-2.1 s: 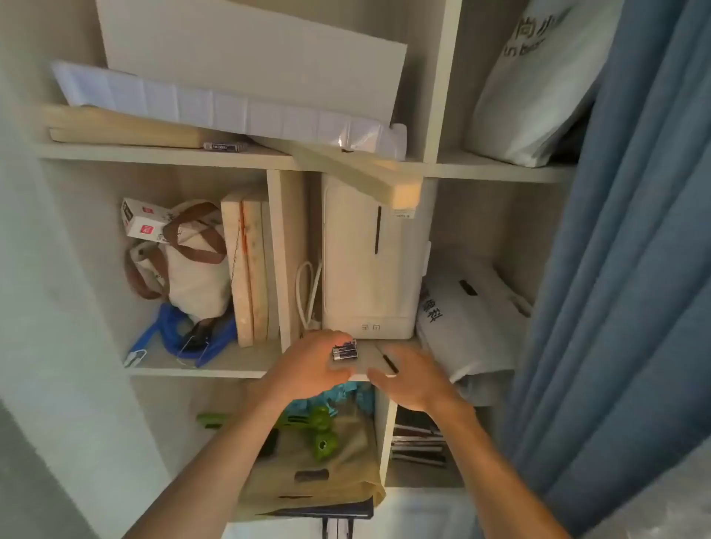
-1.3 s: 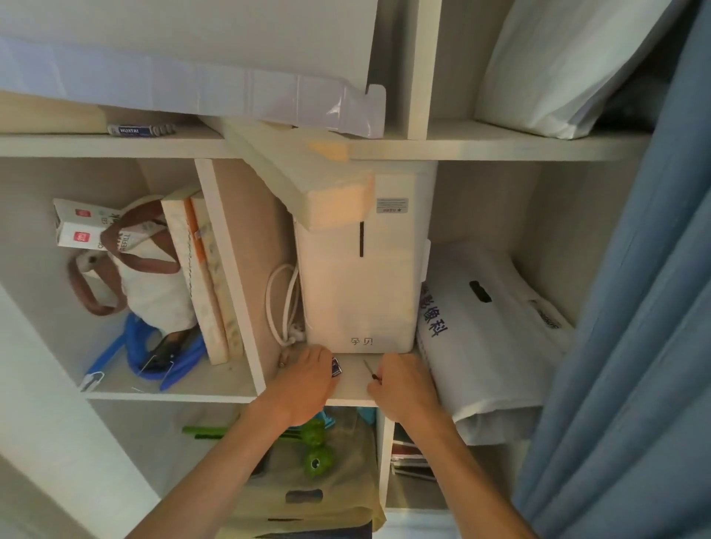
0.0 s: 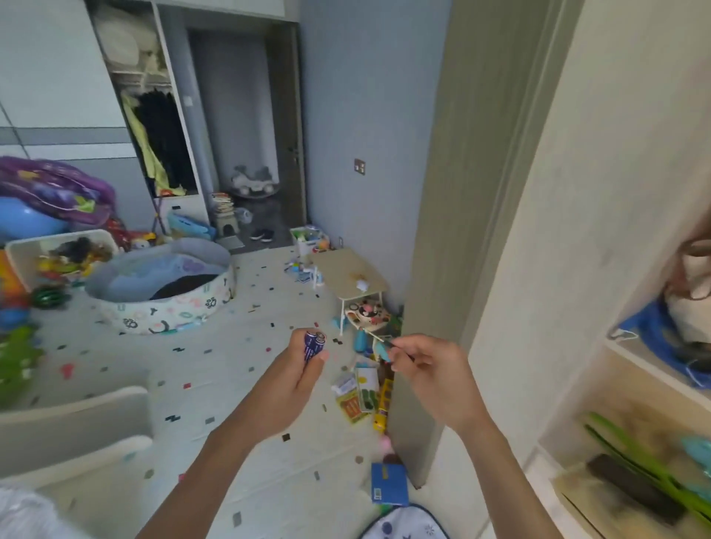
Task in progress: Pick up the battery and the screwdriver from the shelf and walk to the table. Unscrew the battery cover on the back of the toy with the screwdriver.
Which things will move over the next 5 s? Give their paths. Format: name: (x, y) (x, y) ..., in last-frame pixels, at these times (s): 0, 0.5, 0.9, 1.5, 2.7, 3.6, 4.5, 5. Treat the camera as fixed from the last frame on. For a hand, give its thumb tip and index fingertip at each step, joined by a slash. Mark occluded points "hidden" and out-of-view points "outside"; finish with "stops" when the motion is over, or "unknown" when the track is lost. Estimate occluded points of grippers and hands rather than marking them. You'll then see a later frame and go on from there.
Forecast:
small black-handled screwdriver: (381, 340) (249, 273) (223, 220) (229, 181) (349, 206) (350, 278) (348, 283) (356, 282)
purple AA battery: (318, 341) (194, 278) (180, 223) (196, 171) (342, 199) (343, 281) stops
purple AA battery: (313, 345) (191, 281) (178, 225) (194, 172) (341, 200) (342, 281) stops
purple AA battery: (309, 348) (188, 284) (176, 228) (192, 174) (339, 200) (340, 281) stops
left hand: (323, 347)/(327, 339) (200, 281)/(202, 277) (185, 225)/(185, 225) (198, 171)/(197, 173) (340, 201)/(342, 202) (341, 282)/(345, 282) (342, 283)/(348, 282) (352, 281)/(364, 274)
right hand: (396, 351)/(389, 351) (254, 278)/(249, 277) (227, 220)/(224, 221) (232, 181)/(230, 183) (348, 207)/(348, 207) (350, 280)/(349, 278) (348, 285)/(348, 283) (356, 283)/(356, 281)

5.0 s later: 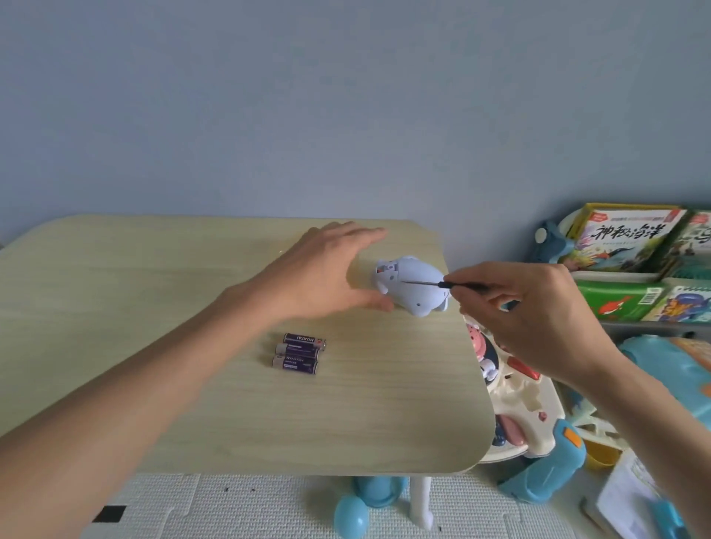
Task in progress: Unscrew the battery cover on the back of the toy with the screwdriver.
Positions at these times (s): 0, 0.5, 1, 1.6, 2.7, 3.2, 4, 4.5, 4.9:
small black-handled screwdriver: (444, 284) (467, 295) (444, 356) (424, 356) (421, 358) (417, 355) (408, 308) (404, 317) (404, 317)
light blue animal-shaped toy: (412, 284) (406, 319) (387, 368) (388, 373) (384, 372) (384, 371) (372, 373) (370, 374) (374, 380)
light blue battery cover: (420, 280) (421, 320) (402, 366) (404, 373) (400, 371) (399, 371) (385, 366) (385, 369) (388, 378)
left hand: (396, 303)/(386, 227) (401, 336)/(408, 290) (376, 392)/(380, 331) (378, 401)/(388, 337) (380, 400)/(384, 334) (381, 401)/(382, 333) (359, 397)/(358, 339) (358, 396)/(361, 338) (358, 401)/(365, 342)
right hand: (464, 291)/(447, 282) (494, 301)/(477, 288) (475, 369)/(458, 354) (440, 352)/(443, 356) (429, 344)/(436, 378) (434, 352)/(414, 353) (410, 309)/(408, 310) (406, 320)/(396, 301) (387, 413)/(345, 358)

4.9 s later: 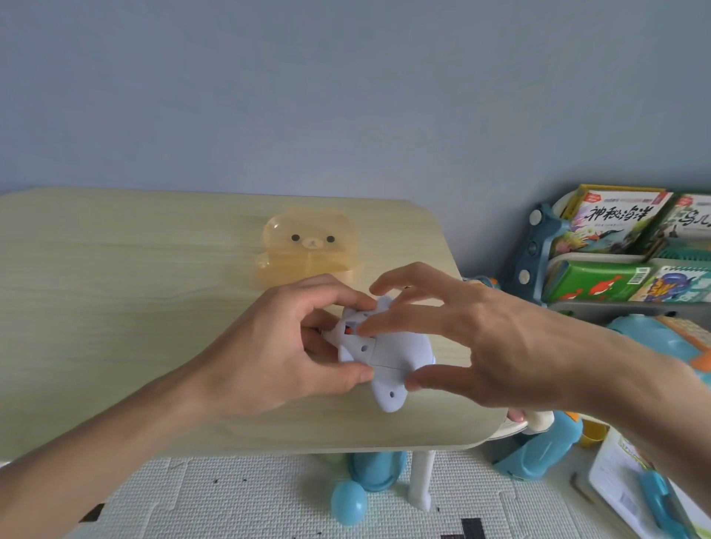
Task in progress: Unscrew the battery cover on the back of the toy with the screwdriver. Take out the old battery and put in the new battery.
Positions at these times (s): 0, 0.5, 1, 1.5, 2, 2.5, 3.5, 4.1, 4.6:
light blue animal-shaped toy: (384, 353) (386, 357) (380, 360) (381, 366) (397, 356) (411, 369) (406, 367) (394, 368) (396, 351)
light blue battery cover: (401, 350) (406, 347) (453, 296) (439, 332) (449, 339) stops
orange AA battery: hidden hidden (388, 338) (388, 345) (400, 333) (399, 345) (388, 302) (292, 265) (287, 265)
orange AA battery: hidden hidden (389, 357) (390, 363) (403, 351) (407, 363) (407, 358) (394, 361) (404, 345)
orange AA battery: hidden hidden (387, 374) (385, 381) (399, 368) (408, 378) (406, 376) (399, 380) (404, 362)
left hand: (369, 375)/(375, 314) (370, 376)/(378, 327) (361, 388)/(368, 318) (353, 395)/(366, 324) (369, 394)/(370, 326) (432, 402)/(432, 346) (386, 318)/(385, 309) (288, 258)/(293, 247) (379, 403)/(385, 304)
right hand: (403, 385)/(357, 327) (398, 387)/(360, 329) (450, 330)/(439, 263) (436, 351)/(417, 298) (441, 361)/(417, 315) (437, 364)/(422, 325) (442, 365)/(421, 319) (428, 368)/(410, 322) (444, 364)/(423, 332)

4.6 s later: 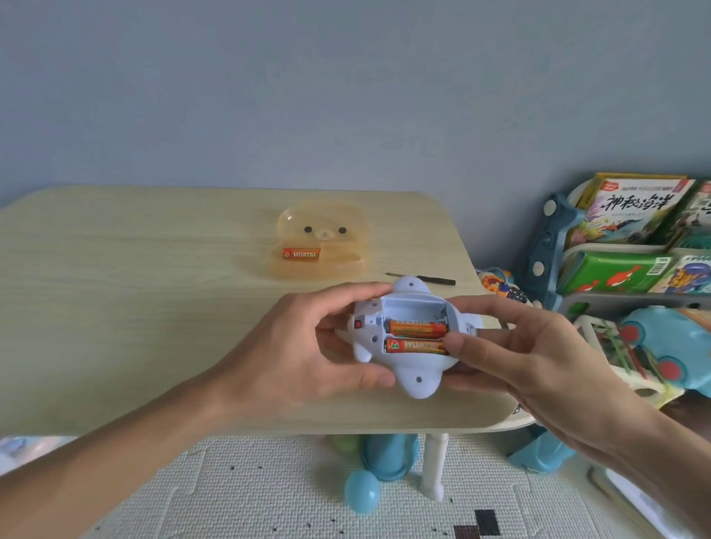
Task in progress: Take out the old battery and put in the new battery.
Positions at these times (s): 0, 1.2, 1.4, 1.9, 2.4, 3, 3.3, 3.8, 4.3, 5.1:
light blue animal-shaped toy: (409, 335) (395, 354) (395, 354) (395, 357) (394, 355) (323, 351) (305, 348) (313, 346) (386, 336) (407, 355)
orange AA battery: (417, 328) (406, 352) (407, 353) (415, 352) (403, 343) (282, 240) (280, 251) (300, 253) stops
orange AA battery: (417, 346) (403, 365) (405, 366) (405, 370) (403, 367) (313, 361) (290, 357) (300, 357) (386, 350) (397, 366)
left hand: (392, 385)/(397, 289) (368, 374)/(403, 304) (370, 376)/(406, 305) (365, 375)/(407, 318) (368, 378)/(400, 305) (285, 383)/(306, 305) (267, 380)/(287, 303) (275, 379)/(295, 302) (361, 379)/(360, 303) (427, 391)/(425, 367)
right hand: (457, 347)/(436, 317) (395, 398)/(376, 339) (396, 404)/(374, 345) (396, 403)/(377, 342) (399, 350)/(411, 345) (283, 244)/(291, 242) (286, 249)/(290, 247) (325, 253)/(325, 247) (421, 383)/(401, 287) (428, 376)/(407, 305)

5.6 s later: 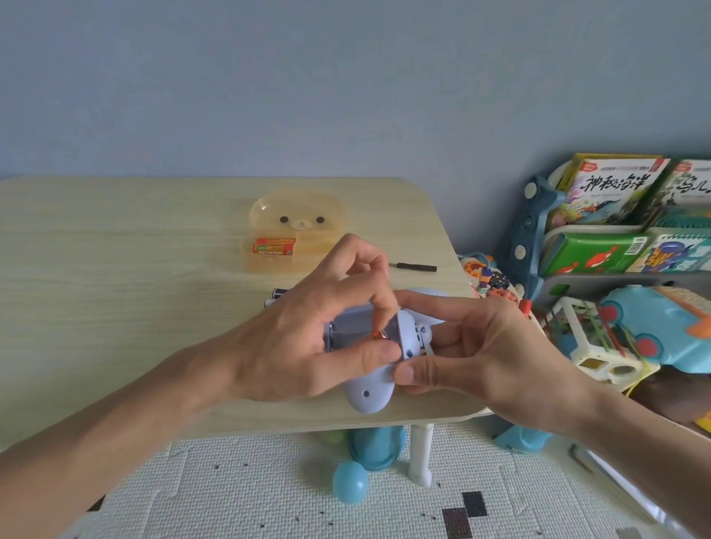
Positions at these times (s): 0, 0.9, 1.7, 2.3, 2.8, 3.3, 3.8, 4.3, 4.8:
light blue animal-shaped toy: (378, 349) (370, 337) (372, 339) (377, 343) (379, 342) stops
orange AA battery: (377, 336) (274, 228) hidden hidden hidden (276, 247) stops
purple AA battery: (282, 293) (282, 293) (289, 298) (314, 286) (369, 298) (380, 316) (377, 314) (376, 317) (385, 317)
purple AA battery: (286, 307) (286, 307) (286, 307) (286, 307) (286, 307) (286, 307) (286, 307) (301, 303) (314, 265)
left hand: (400, 343)/(381, 327) (267, 235)/(273, 224) (315, 281)/(322, 278) (320, 288)/(334, 280) (354, 305)/(352, 283) (366, 314)/(362, 304) (331, 264)/(324, 261) (305, 304)/(310, 294) (316, 270)/(341, 243)
right hand: (399, 372)/(375, 299) (402, 371)/(385, 289) (408, 378)/(391, 294) (412, 379)/(395, 297) (417, 377)/(398, 297) stops

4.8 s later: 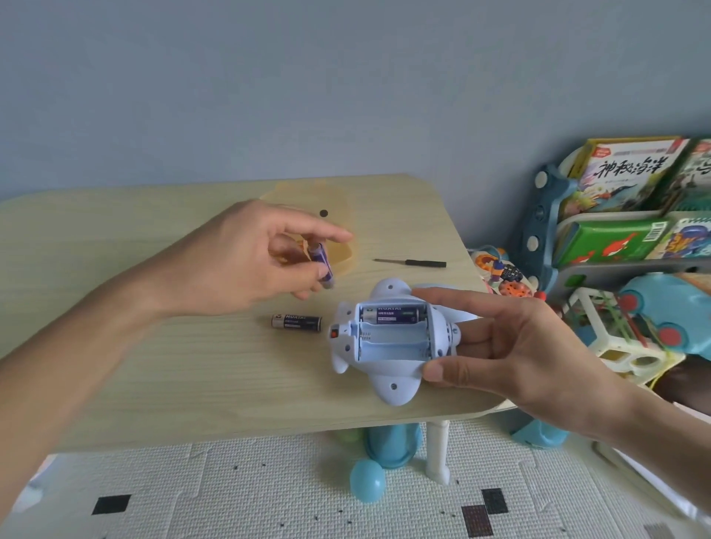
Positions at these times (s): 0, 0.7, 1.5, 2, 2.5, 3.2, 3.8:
purple AA battery: (392, 315) (404, 312) (417, 309) (398, 312) stops
purple AA battery: (321, 264) (414, 306) (418, 327) (398, 332) (397, 332) (402, 333) (397, 332)
purple AA battery: (297, 322) hidden hidden (295, 324) (303, 289) (401, 352) (392, 353)
left hand: (324, 270)/(348, 242) (402, 315)/(433, 282) (401, 322)/(396, 333) (286, 322)/(294, 313) (286, 299)/(293, 280) (383, 354)/(388, 337) (375, 340)/(360, 298)
right hand: (434, 375)/(410, 297) (432, 373)/(410, 299) (432, 345)/(420, 289) (438, 352)/(417, 294) (437, 352)/(414, 293) (437, 366)/(417, 293) (433, 363)/(415, 293)

